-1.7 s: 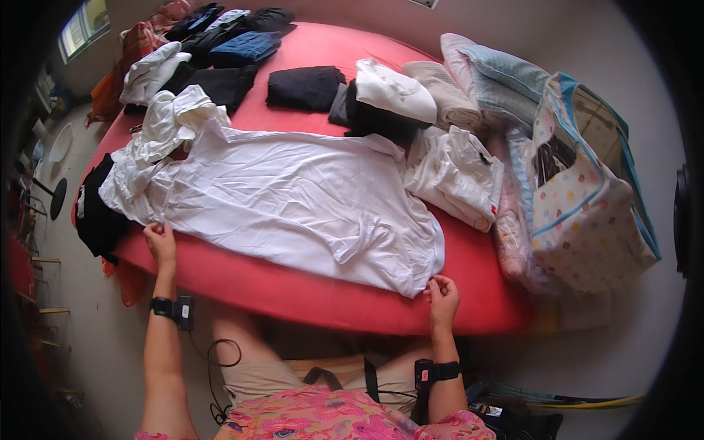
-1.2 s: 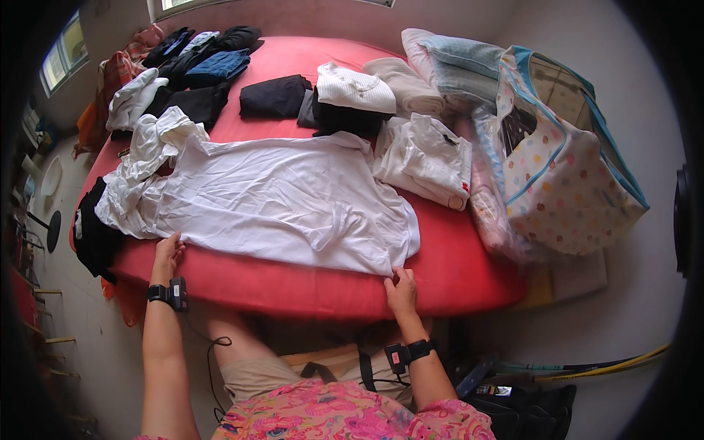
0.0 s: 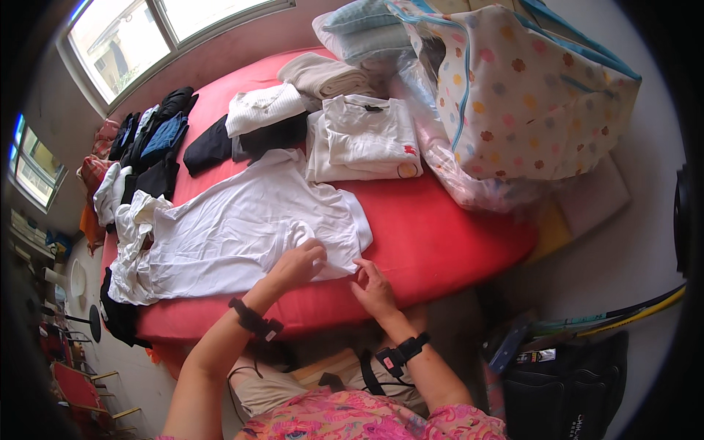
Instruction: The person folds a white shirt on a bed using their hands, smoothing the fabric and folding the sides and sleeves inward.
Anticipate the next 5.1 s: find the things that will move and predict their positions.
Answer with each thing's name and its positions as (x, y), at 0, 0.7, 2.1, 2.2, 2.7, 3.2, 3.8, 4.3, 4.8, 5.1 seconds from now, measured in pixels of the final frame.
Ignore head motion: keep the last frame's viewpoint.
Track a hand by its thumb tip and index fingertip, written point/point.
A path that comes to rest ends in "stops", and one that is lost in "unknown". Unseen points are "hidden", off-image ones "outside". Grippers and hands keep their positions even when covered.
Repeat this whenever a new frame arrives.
white T-shirt: (253, 231) (256, 231) (254, 263) (251, 265) (251, 262) (264, 258) stops
left hand: (322, 264)/(322, 260) (278, 251)/(279, 231) (177, 318)/(166, 317) (178, 315)/(167, 312) (201, 312)/(197, 302) (231, 289)/(226, 281) (327, 237)/(322, 230) (287, 224)/(280, 216) (288, 258)/(283, 259) (289, 258)/(285, 252)
right hand: (356, 280)/(358, 264) (361, 280)/(367, 274) (393, 267)/(401, 256) (385, 266)/(393, 255) (320, 261)/(314, 260) (340, 225)/(346, 212) (365, 274)/(373, 267) (368, 272)/(374, 265) (332, 234)/(343, 232) (332, 236)/(340, 232)

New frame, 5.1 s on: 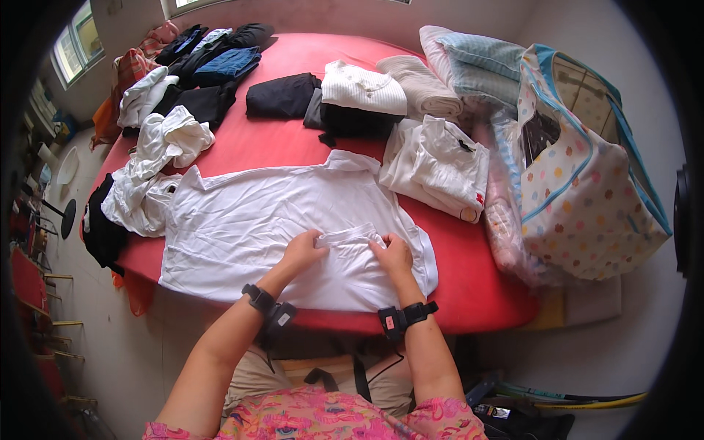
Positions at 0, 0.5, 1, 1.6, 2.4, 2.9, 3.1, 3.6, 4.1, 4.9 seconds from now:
white T-shirt: (295, 233) (298, 236) (301, 234) (297, 233) (297, 235) (299, 233) (302, 234) (303, 233) (279, 238) (273, 236)
left hand: (325, 247)/(321, 239) (322, 277)/(328, 272) (328, 295)/(324, 288) (322, 266)/(315, 274) (332, 278)/(332, 271) (330, 274)/(324, 265) (336, 281)/(342, 267) (325, 289)/(334, 263) (211, 281)/(198, 256) (186, 243)/(186, 241)
right hand: (375, 243)/(382, 242) (391, 282)/(391, 279) (376, 272)/(390, 272) (387, 257)/(391, 265) (378, 265)/(385, 255) (379, 252)/(386, 251) (374, 263)/(384, 248) (360, 286)/(376, 259) (352, 282)/(364, 256) (363, 280)/(370, 256)

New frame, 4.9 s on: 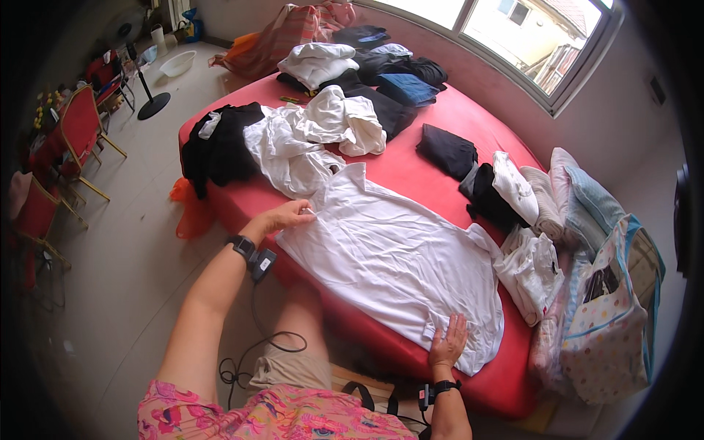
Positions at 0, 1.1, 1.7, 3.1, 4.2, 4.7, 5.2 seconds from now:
white T-shirt: (398, 262) (394, 261) (399, 264) (393, 259) (394, 278) (393, 279) (400, 285)
left hand: (315, 220)/(310, 217) (365, 309)/(381, 290) (303, 253)/(304, 227) (346, 164)/(348, 161) (305, 214)/(308, 209) (299, 216)/(305, 212) (331, 217)/(333, 192)
right hand: (439, 331)/(455, 315) (440, 331)/(455, 315) (439, 330)/(454, 315) (484, 245)/(486, 241) (470, 322)/(471, 311) (463, 325)/(464, 316) (478, 304)/(483, 301)

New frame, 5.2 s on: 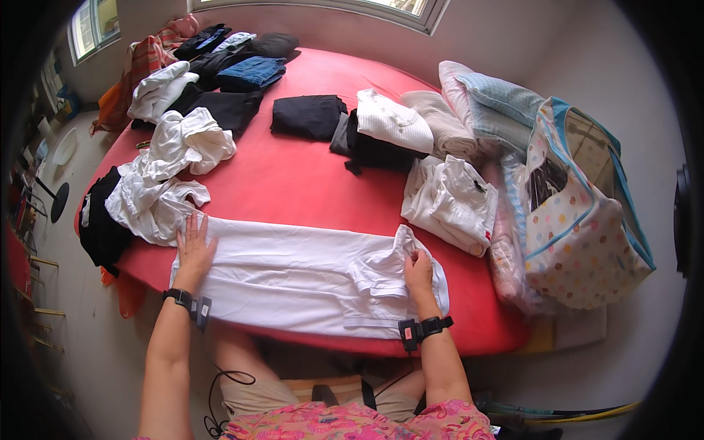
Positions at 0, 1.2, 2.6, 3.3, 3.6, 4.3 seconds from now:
left hand: (213, 242)/(204, 217) (374, 279)/(381, 269) (356, 311)/(375, 304) (253, 267)/(259, 259) (301, 286)/(306, 261) (335, 294)/(343, 289)
right hand: (405, 258)/(411, 252) (414, 253)/(420, 252) (398, 275)/(400, 259) (371, 307)/(366, 294) (383, 301)/(377, 293) (391, 309)/(388, 302)

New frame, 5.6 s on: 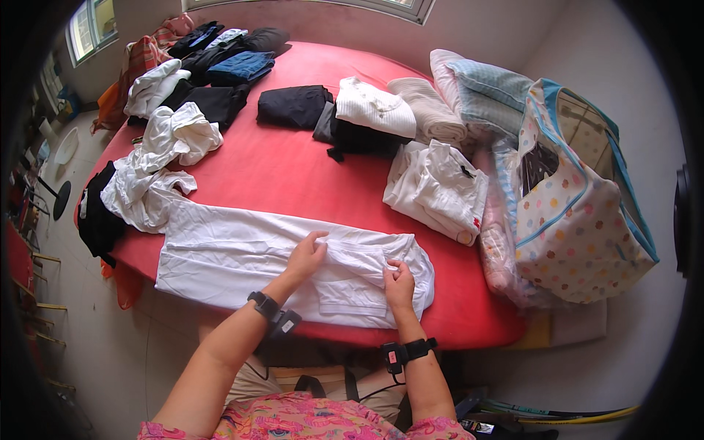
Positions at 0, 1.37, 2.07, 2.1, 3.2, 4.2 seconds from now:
left hand: (326, 246)/(326, 234) (345, 274)/(354, 261) (349, 263)/(355, 260) (349, 264)/(356, 260) (357, 270)/(362, 257) (309, 241)/(298, 243)
right hand: (383, 270)/(387, 264) (368, 283)/(372, 271) (408, 247)/(414, 234) (408, 246)/(414, 234) (389, 277)/(391, 269) (399, 273)/(399, 271)

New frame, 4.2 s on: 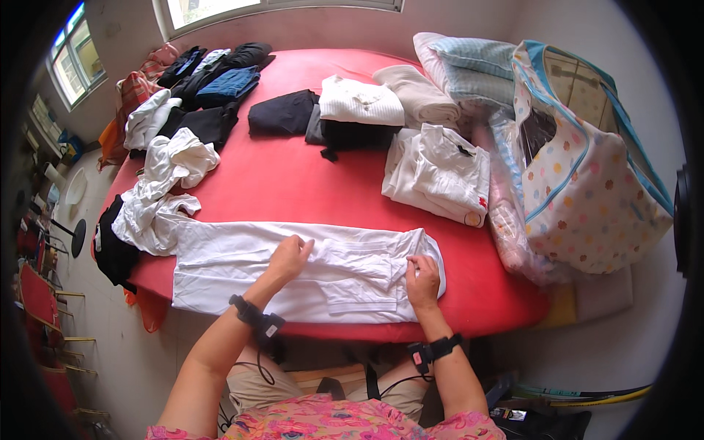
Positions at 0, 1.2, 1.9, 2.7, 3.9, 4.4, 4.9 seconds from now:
white T-shirt: (306, 272) (299, 266) (291, 260) (289, 258) (277, 264) (273, 262) (277, 267)
left hand: (315, 243)/(305, 246) (341, 253)/(343, 238) (313, 254)/(309, 228) (228, 257)/(216, 237) (222, 255)/(211, 236) (193, 264)/(184, 257) (201, 260)/(190, 265)
right hand: (410, 265)/(410, 262) (382, 263)/(391, 246) (358, 269)/(369, 244) (342, 278)/(351, 251) (349, 273)/(352, 250) (346, 275)/(351, 248) (345, 278)/(351, 250)

